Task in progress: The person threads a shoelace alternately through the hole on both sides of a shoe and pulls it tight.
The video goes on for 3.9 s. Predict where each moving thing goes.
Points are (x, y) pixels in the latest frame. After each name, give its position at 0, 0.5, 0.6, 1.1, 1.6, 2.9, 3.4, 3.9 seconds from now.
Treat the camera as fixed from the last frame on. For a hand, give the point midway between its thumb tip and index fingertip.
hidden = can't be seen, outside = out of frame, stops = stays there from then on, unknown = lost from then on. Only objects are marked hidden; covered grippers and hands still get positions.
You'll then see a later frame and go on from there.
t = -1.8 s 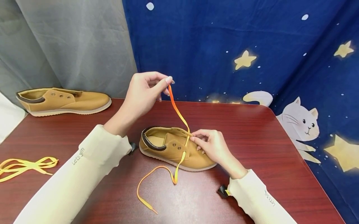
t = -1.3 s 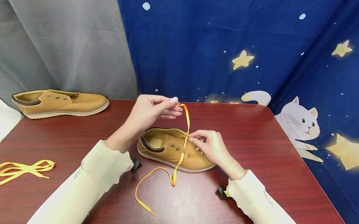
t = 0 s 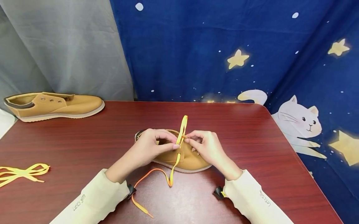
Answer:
yellow shoelace: (181, 141) (181, 142) (181, 143) (181, 145) (180, 147) stops
left hand: (175, 146) (174, 150) (173, 151) (171, 152) (171, 153) (171, 156) (168, 154) (170, 151)
right hand: (181, 140) (182, 139) (182, 140) (183, 141) (176, 155) stops

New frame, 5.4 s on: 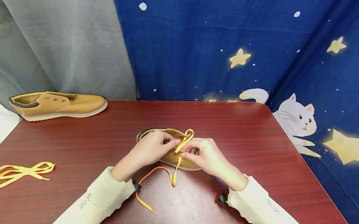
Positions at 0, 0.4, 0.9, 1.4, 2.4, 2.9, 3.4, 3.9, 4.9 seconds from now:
yellow shoelace: (181, 147) (180, 147) (181, 148) (181, 148) (180, 146) (180, 144) (179, 145) (168, 139) (182, 141)
left hand: (173, 147) (173, 148) (170, 135) (162, 124) (161, 132) (163, 128) stops
right hand: (177, 156) (177, 156) (177, 155) (178, 155) (179, 153) (177, 163) (165, 168) (165, 134) (183, 123)

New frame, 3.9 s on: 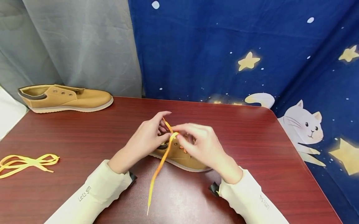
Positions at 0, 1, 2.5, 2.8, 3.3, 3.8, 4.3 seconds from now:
yellow shoelace: (173, 138) (187, 141) (182, 148) (185, 146) (190, 142) stops
left hand: (168, 124) (169, 125) (169, 123) (170, 126) (180, 130) stops
right hand: (172, 134) (189, 123) (178, 153) (180, 145) (191, 129) (195, 128) (197, 126)

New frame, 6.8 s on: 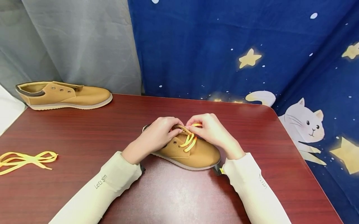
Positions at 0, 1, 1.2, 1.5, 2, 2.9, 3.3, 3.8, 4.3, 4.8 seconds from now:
left hand: (180, 130) (180, 137) (179, 135) (177, 135) (173, 133) (148, 137) (137, 145) (120, 154) (107, 167) (96, 175)
right hand: (183, 128) (184, 129) (184, 129) (187, 128) (185, 126) (186, 124) (185, 122) (184, 115) (187, 119) (185, 132)

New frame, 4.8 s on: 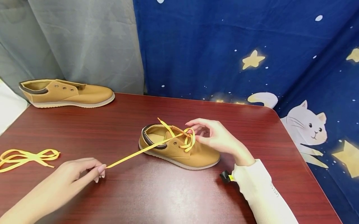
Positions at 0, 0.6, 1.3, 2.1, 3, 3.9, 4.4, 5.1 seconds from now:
yellow shoelace: (187, 138) (186, 138) (186, 138) (186, 137) (186, 138) (177, 135) (177, 131) (180, 133)
left hand: (99, 174) (85, 181) (107, 203) (132, 190) (142, 194) (162, 159) (174, 129) (174, 136)
right hand: (187, 132) (188, 133) (187, 133) (187, 133) (188, 135) (177, 143) (175, 145) (175, 147)

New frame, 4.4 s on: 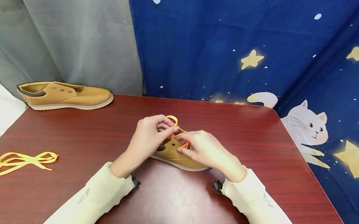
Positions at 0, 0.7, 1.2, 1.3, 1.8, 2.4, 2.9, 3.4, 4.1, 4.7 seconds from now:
yellow shoelace: (175, 133) (178, 134) (178, 136) (178, 136) (178, 137) (178, 137) (177, 136) (176, 137) (171, 139) (169, 140)
left hand: (172, 130) (173, 137) (172, 139) (173, 139) (172, 147) (172, 144) (171, 145) (168, 137) (141, 111) (108, 99)

